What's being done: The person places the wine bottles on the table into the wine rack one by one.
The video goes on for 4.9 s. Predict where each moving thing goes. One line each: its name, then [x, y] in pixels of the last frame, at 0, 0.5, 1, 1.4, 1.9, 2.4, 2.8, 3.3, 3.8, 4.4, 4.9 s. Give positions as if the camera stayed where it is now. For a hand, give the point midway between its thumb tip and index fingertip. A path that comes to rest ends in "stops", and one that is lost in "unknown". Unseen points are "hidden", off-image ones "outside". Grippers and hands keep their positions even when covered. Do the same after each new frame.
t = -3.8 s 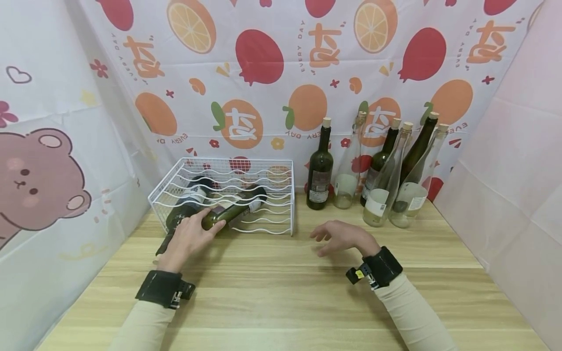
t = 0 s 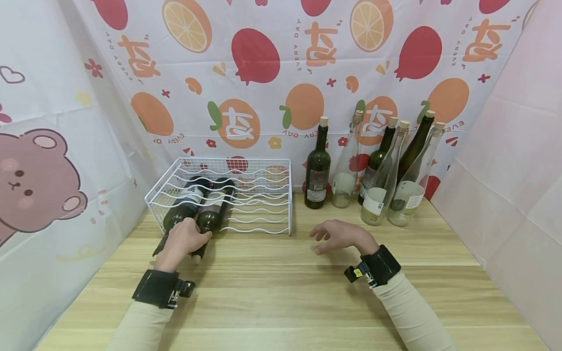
left hand: [188, 239] [189, 238] [188, 239] [188, 239] [190, 239] [190, 241] [189, 240] [189, 237] [197, 232] [224, 236] [225, 238]

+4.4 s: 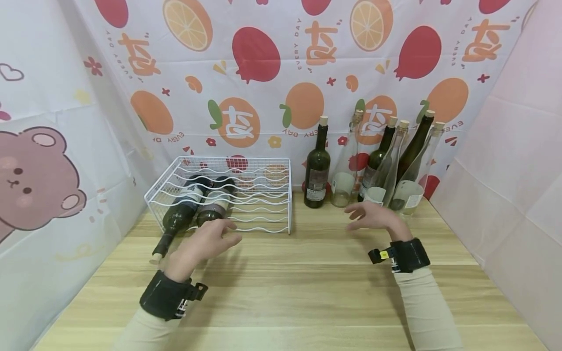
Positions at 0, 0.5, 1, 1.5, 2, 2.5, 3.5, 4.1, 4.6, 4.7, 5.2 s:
clear glass bottle with white label: [382, 183] [382, 183] [382, 183] [379, 181] [377, 181] [357, 184] [318, 218] [305, 238] [298, 246] [297, 246] [294, 247]
left hand: [223, 235] [225, 237] [224, 238] [225, 238] [225, 238] [224, 237] [220, 229] [236, 246] [246, 254] [250, 255] [266, 250]
right hand: [331, 221] [363, 217] [368, 211] [362, 203] [356, 203] [348, 207] [330, 225] [318, 236] [310, 243] stops

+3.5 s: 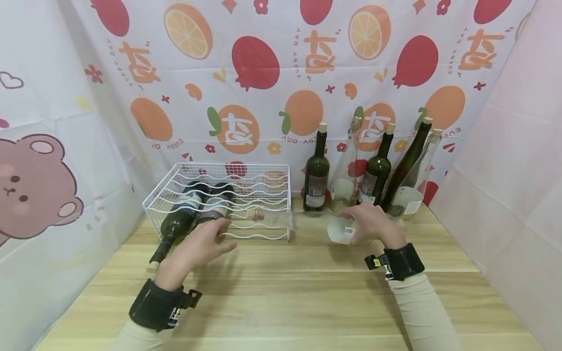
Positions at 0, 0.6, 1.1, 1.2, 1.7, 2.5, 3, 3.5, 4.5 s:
clear glass bottle with white label: [318, 224] [305, 244] [298, 253] [296, 253] [293, 255] [283, 255] [266, 246] [252, 241] [237, 236]
left hand: [219, 235] [236, 253] [246, 261] [250, 262] [265, 257] [255, 256] [231, 247] [217, 243] [202, 239]
right hand: [330, 231] [318, 243] [310, 249] [309, 250] [306, 252] [295, 255] [301, 240] [301, 239] [301, 250]

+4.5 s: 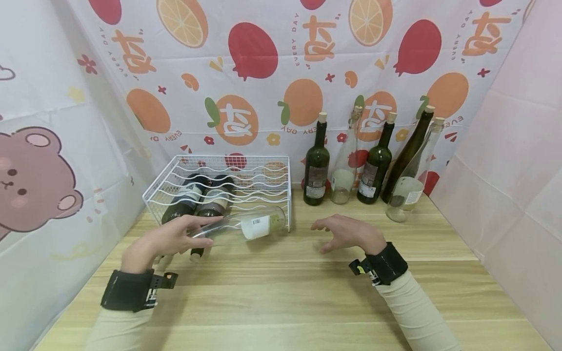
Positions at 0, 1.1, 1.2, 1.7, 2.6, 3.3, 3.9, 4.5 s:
clear glass bottle with white label: [237, 228] [240, 217] [241, 216] [244, 214] stops
left hand: [202, 231] [213, 221] [214, 221] [221, 219] [223, 218] [218, 218] [221, 217] [225, 219]

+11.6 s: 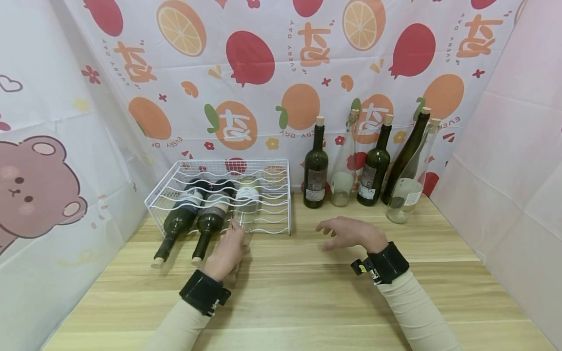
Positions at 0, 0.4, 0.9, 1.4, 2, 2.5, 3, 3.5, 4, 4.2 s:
left hand: [223, 234] [223, 235] [220, 234] [222, 233] [240, 231] [269, 236] [281, 240] [285, 246] [288, 249] [288, 250]
right hand: [304, 241] [304, 241] [305, 239] [315, 231] [370, 208] [397, 211] [394, 207] [386, 201] stops

